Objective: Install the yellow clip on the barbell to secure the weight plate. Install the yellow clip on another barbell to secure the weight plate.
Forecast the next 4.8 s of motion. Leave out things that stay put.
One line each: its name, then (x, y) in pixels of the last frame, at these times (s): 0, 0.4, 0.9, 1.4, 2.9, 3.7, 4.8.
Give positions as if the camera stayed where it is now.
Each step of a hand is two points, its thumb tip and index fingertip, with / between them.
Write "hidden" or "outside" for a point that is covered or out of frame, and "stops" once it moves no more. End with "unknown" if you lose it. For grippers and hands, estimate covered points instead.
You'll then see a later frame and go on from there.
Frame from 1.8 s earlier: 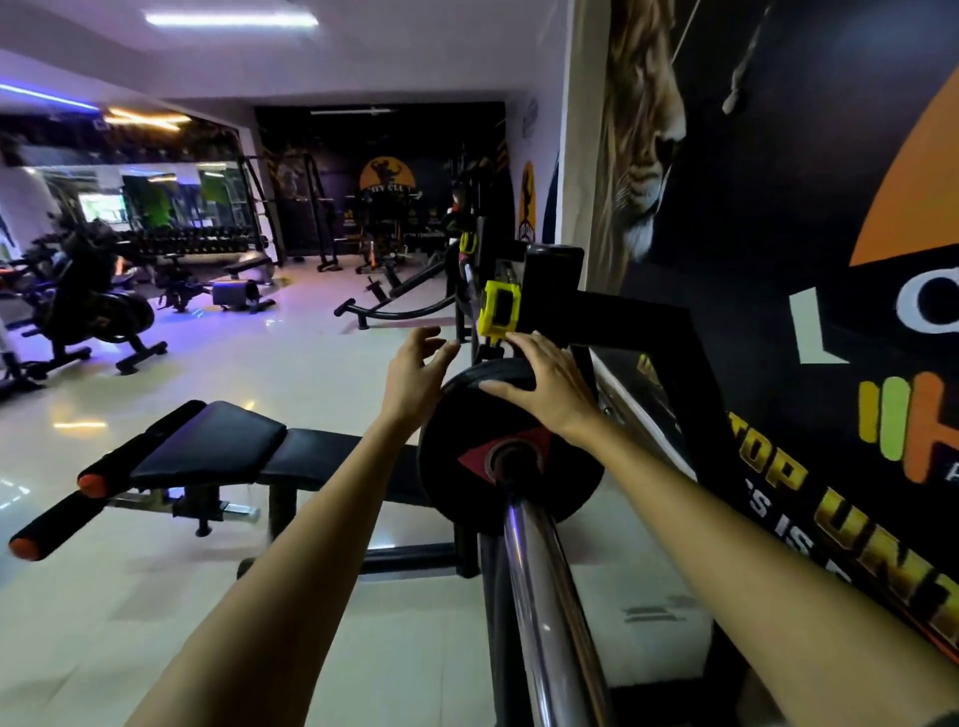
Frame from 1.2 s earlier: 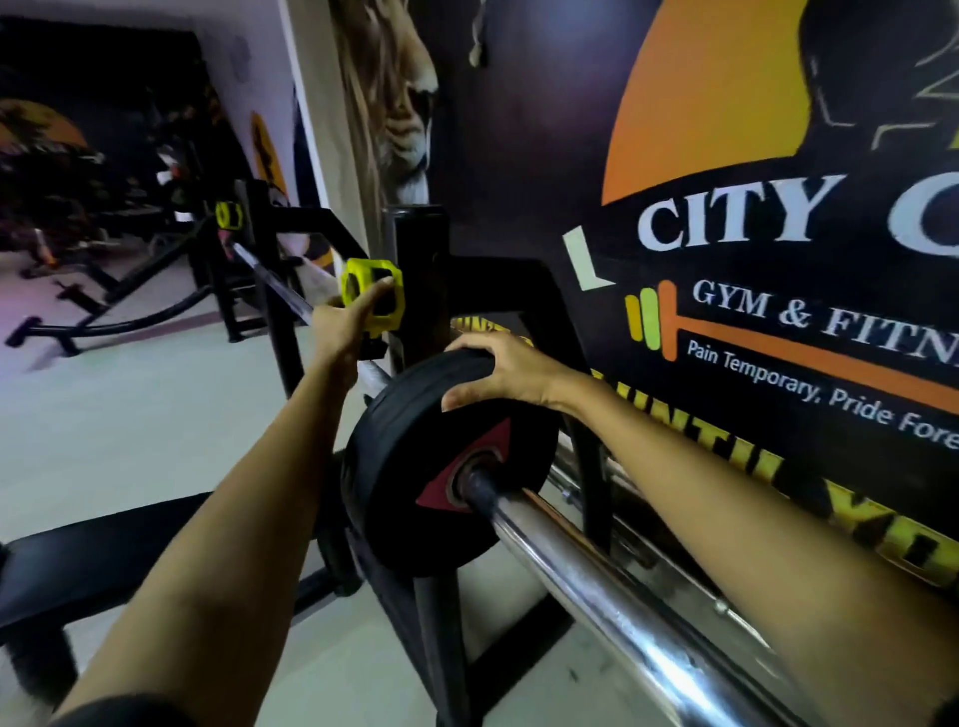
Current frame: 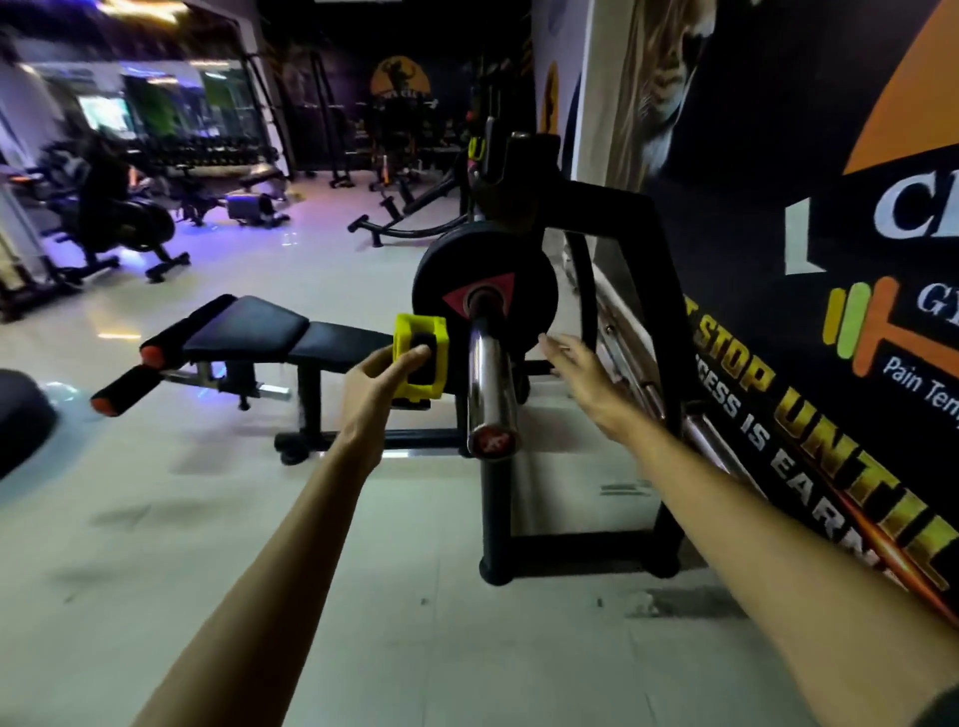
yellow barbell clip: (420, 357) (484, 435) (490, 450) (492, 415) (485, 304) (486, 306) hidden
left hand: (423, 350)/(427, 352) (518, 467)/(461, 390) (470, 485)/(406, 448) (459, 440)/(484, 438) (468, 296)/(470, 320) (446, 325)/(453, 338) outside
right hand: (542, 337)/(544, 337) (529, 381)/(511, 403) (519, 446)/(522, 414) (526, 417)/(526, 394) (488, 273)/(498, 294) (531, 327)/(525, 338) (15, 497)/(36, 464)

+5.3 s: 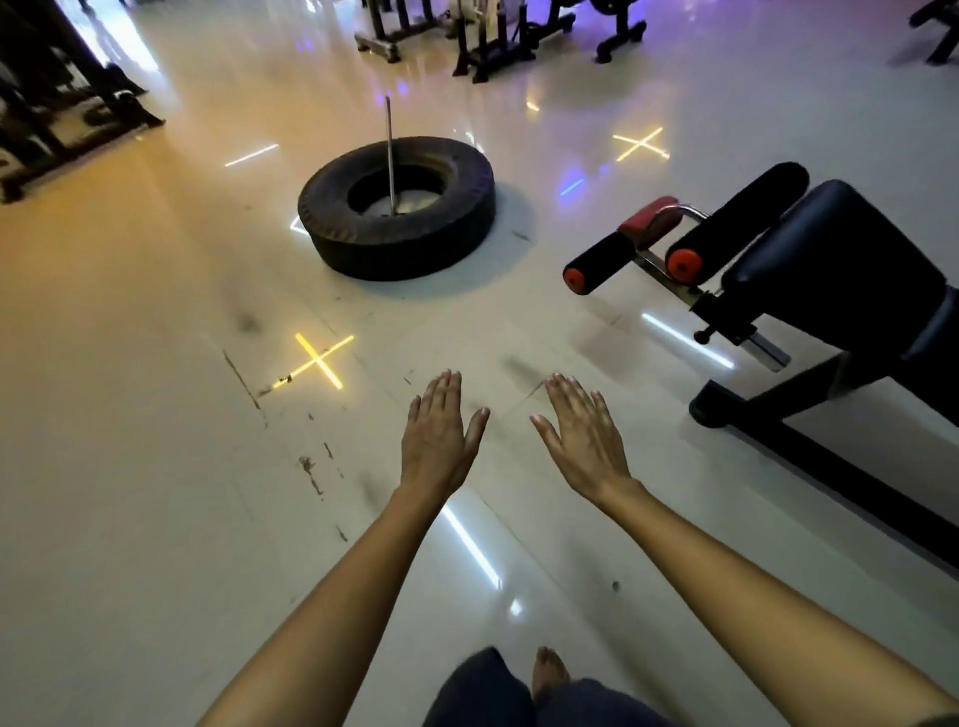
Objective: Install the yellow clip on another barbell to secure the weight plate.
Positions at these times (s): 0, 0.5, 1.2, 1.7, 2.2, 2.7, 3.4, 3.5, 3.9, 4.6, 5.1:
left hand: (481, 405)/(453, 369) (463, 185)/(453, 169) (555, 59)/(553, 51) (658, 2)/outside outside outside outside outside outside outside outside
right hand: (538, 413)/(552, 372) (490, 191)/(504, 179) (574, 61)/(591, 51) (670, 9)/(689, 5) outside outside outside outside outside outside outside

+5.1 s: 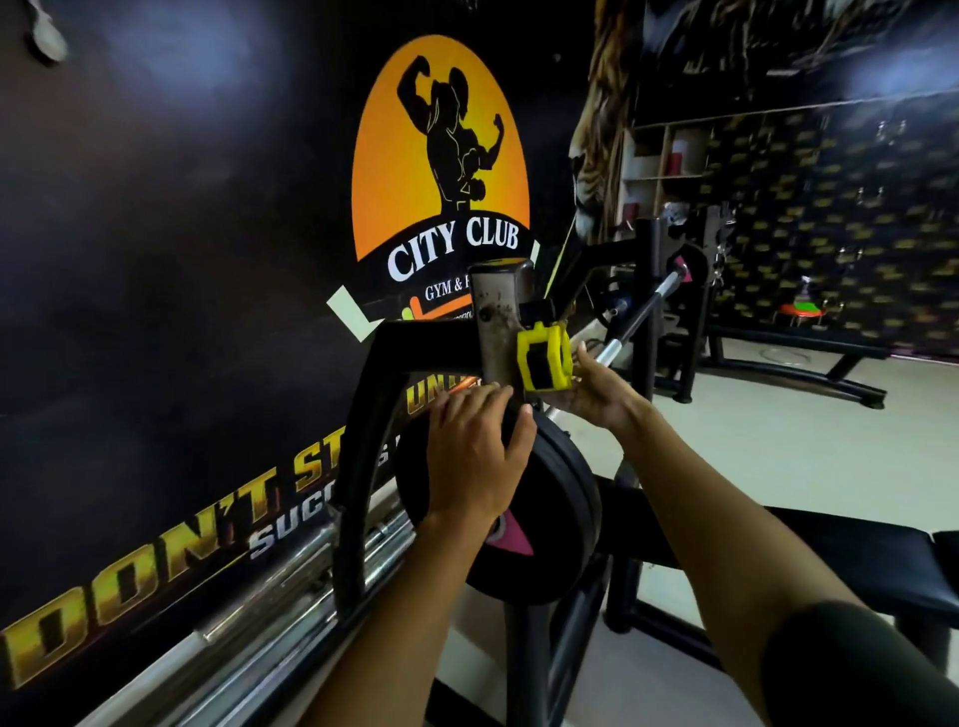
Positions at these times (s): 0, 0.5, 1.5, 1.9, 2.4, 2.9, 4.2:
yellow barbell clip: (545, 358) (613, 337) outside outside outside (434, 548) (466, 527)
left hand: (527, 404)/(510, 387) (524, 406)/(508, 396) outside outside outside/(266, 688) (410, 521)/(435, 554) (447, 498)/(462, 512)
right hand: (575, 344)/(542, 363) (644, 333)/(618, 318) outside outside outside (464, 562)/(435, 565) (491, 524)/(488, 540)

